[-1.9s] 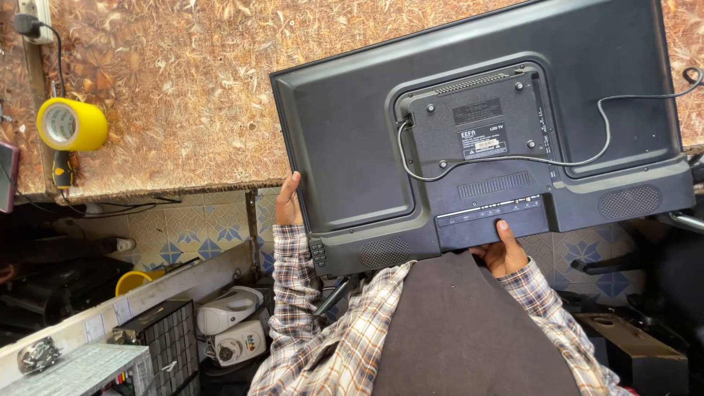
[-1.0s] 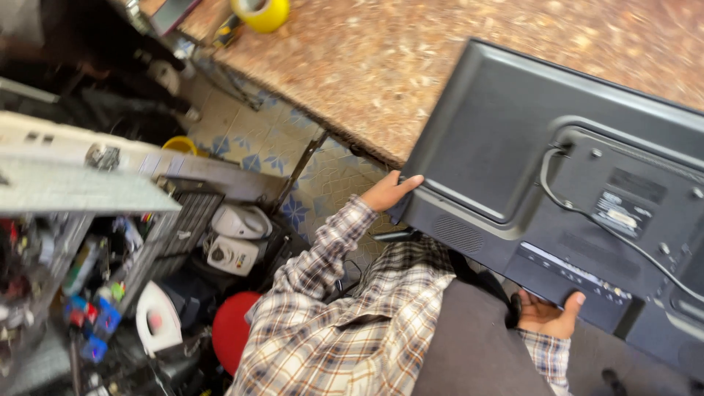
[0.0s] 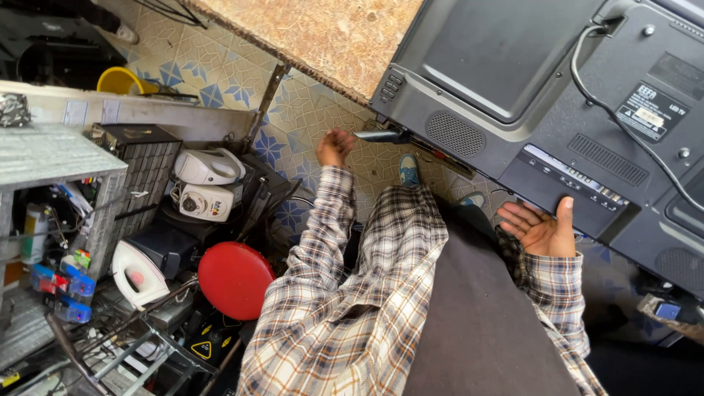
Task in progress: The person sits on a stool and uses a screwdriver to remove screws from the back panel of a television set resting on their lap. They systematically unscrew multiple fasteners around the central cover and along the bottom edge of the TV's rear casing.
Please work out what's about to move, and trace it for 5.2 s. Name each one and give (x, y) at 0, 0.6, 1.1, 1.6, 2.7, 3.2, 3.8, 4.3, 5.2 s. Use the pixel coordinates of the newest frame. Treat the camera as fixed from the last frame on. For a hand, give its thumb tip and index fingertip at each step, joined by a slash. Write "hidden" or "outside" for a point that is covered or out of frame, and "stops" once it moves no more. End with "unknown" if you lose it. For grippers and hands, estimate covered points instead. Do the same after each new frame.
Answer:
left hand: (333, 131)/(338, 129) outside outside outside (619, 13)/outside (623, 14)/outside (626, 11)/outside (625, 11)/outside outside
right hand: (571, 202)/(521, 203) (530, 217)/(510, 213) (496, 252)/(486, 242) (492, 211)/(486, 201) outside outside outside outside outside

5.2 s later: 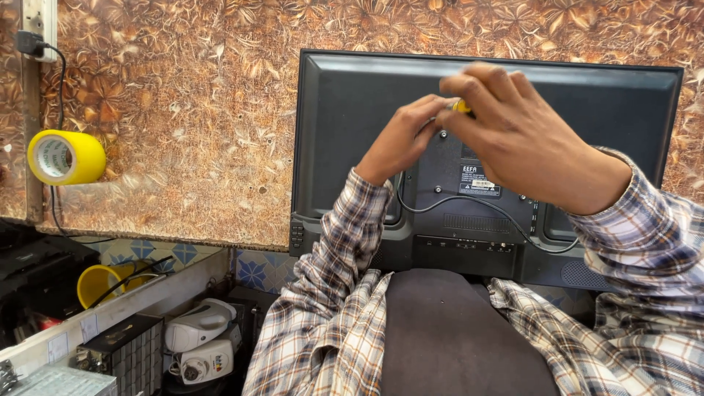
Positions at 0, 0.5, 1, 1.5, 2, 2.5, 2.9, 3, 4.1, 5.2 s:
yellow and black screwdriver: (459, 107) (461, 107) (456, 104) (470, 106) (571, 130) (639, 125) (616, 141) (605, 145) (613, 114) (647, 116)
left hand: (446, 119)/(462, 106) (460, 114)/(453, 116) (458, 108)/(434, 110) (459, 115)/(446, 101) (414, 115)/(427, 118) (396, 117)/(409, 121) (397, 117)/(408, 121) (399, 117)/(411, 122) (591, 124)/(569, 125) (542, 110)/(538, 114)
right hand: (480, 127)/(452, 116) (443, 142)/(447, 74) (438, 119)/(448, 81) (478, 112)/(480, 90) (628, 141)/(651, 132) (676, 127)/(694, 117) (636, 134)/(659, 140) (624, 142)/(636, 142) (660, 101)/(647, 78) (678, 125)/(694, 102)

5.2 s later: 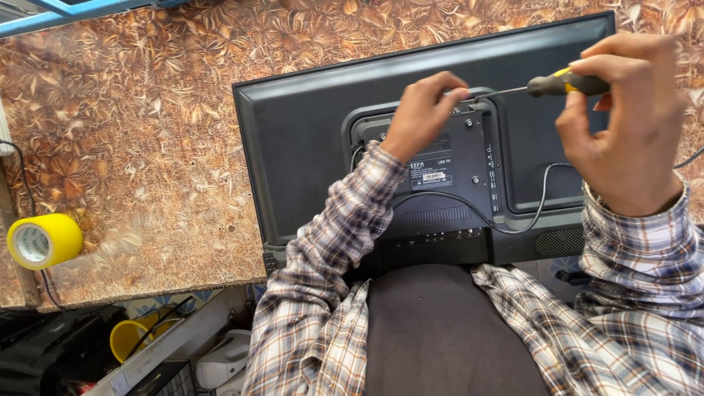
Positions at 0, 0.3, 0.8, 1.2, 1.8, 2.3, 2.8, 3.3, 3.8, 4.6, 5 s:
yellow and black screwdriver: (547, 86) (542, 129) (574, 116) (570, 114) (561, 118) (564, 116) (542, 126) (543, 128) (533, 126) (547, 121) (544, 121)
left hand: (468, 91)/(468, 95) (430, 88)/(453, 130) (388, 124)/(392, 151) (333, 144)/(343, 170) (315, 163)/(326, 187) (327, 163)/(338, 186) stops
right hand: (580, 88)/(583, 64) (608, 146)/(622, 133) (629, 123)/(637, 103) (627, 117)/(633, 100) (598, 108)/(620, 99) (622, 85)/(614, 73) (612, 145)/(563, 129) (575, 117)/(577, 109) (590, 137)/(546, 115) (548, 132)/(584, 79) (556, 124)/(580, 81)

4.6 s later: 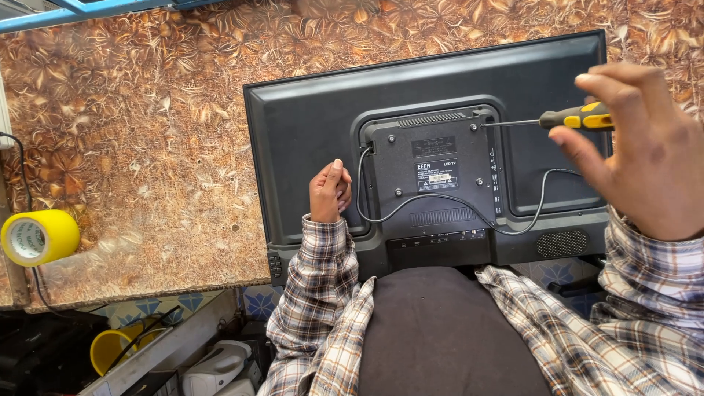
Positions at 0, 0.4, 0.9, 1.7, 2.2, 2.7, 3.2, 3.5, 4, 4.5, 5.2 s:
yellow and black screwdriver: (554, 119) (552, 119) (541, 157) (442, 212) (452, 192) (391, 196) (384, 203) (378, 199) (379, 199) (382, 190) (385, 197)
left hand: (338, 161)/(347, 183) (339, 161)/(348, 183) (328, 164)/(348, 180) (336, 187)/(340, 218) (323, 183)/(337, 197) (362, 190)/(374, 181) (363, 190)/(373, 183) (360, 189)/(369, 182) (362, 188)/(369, 179) (386, 189)/(377, 190) (356, 184)/(355, 187)
right hand: (555, 129)/(590, 80) (563, 122)/(586, 82) (607, 177)/(608, 168) (491, 220)/(502, 209) (492, 199)/(504, 183) (407, 196)/(411, 185) (422, 212)/(388, 213) (386, 203)/(389, 183) (409, 207)/(383, 214) (375, 233)/(352, 190) (402, 203)/(385, 190)

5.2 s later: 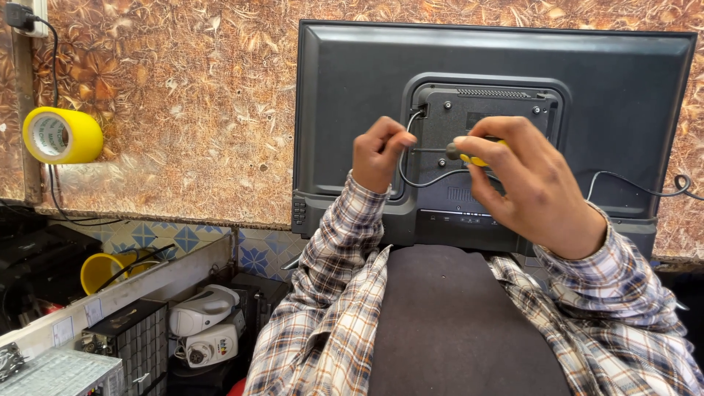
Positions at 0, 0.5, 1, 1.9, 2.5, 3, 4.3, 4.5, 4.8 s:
yellow and black screwdriver: (458, 151) (538, 197) (656, 204) (631, 199) (628, 206) (622, 202) (629, 197) (625, 187) (633, 192)
left hand: (413, 139)/(406, 145) (423, 143)/(408, 173) (376, 134)/(387, 156) (385, 135)/(400, 155) (383, 135)/(398, 153) (389, 136)/(404, 155) (386, 140)/(401, 158) stops
right hand: (472, 161)/(462, 141) (586, 224)/(614, 212) (691, 214)/(700, 212) (672, 204)/(691, 208) (665, 212)/(683, 212) (647, 212)/(676, 208) (657, 206)/(681, 174) (667, 217)/(668, 178) (667, 220)/(664, 181)

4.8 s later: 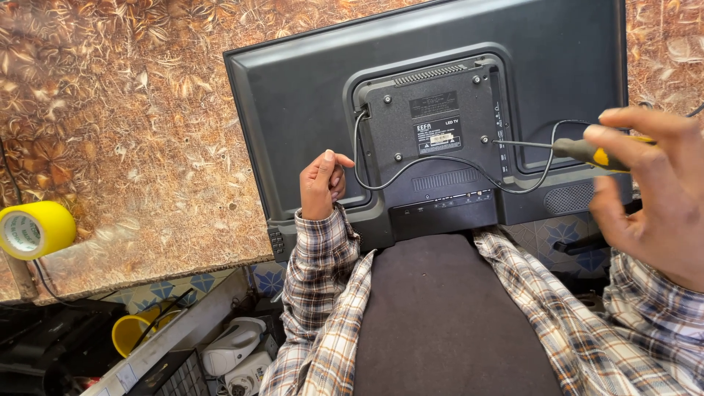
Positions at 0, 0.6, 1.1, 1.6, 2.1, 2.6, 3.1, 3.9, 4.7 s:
yellow and black screwdriver: (570, 148) (581, 150) (546, 216) (578, 172) (609, 130) (599, 129) (588, 131) (585, 135) (588, 128)
left hand: (330, 153)/(351, 165) (334, 155)/(355, 168) (418, 172)/(433, 203) (392, 169)/(388, 202) (382, 165)/(382, 198) (380, 165)/(382, 198) (387, 166)/(393, 199) (382, 167)/(389, 200) (381, 167)/(388, 200)
right hand: (610, 169)/(594, 132) (630, 160)/(645, 137) (631, 243)/(650, 229) unknown

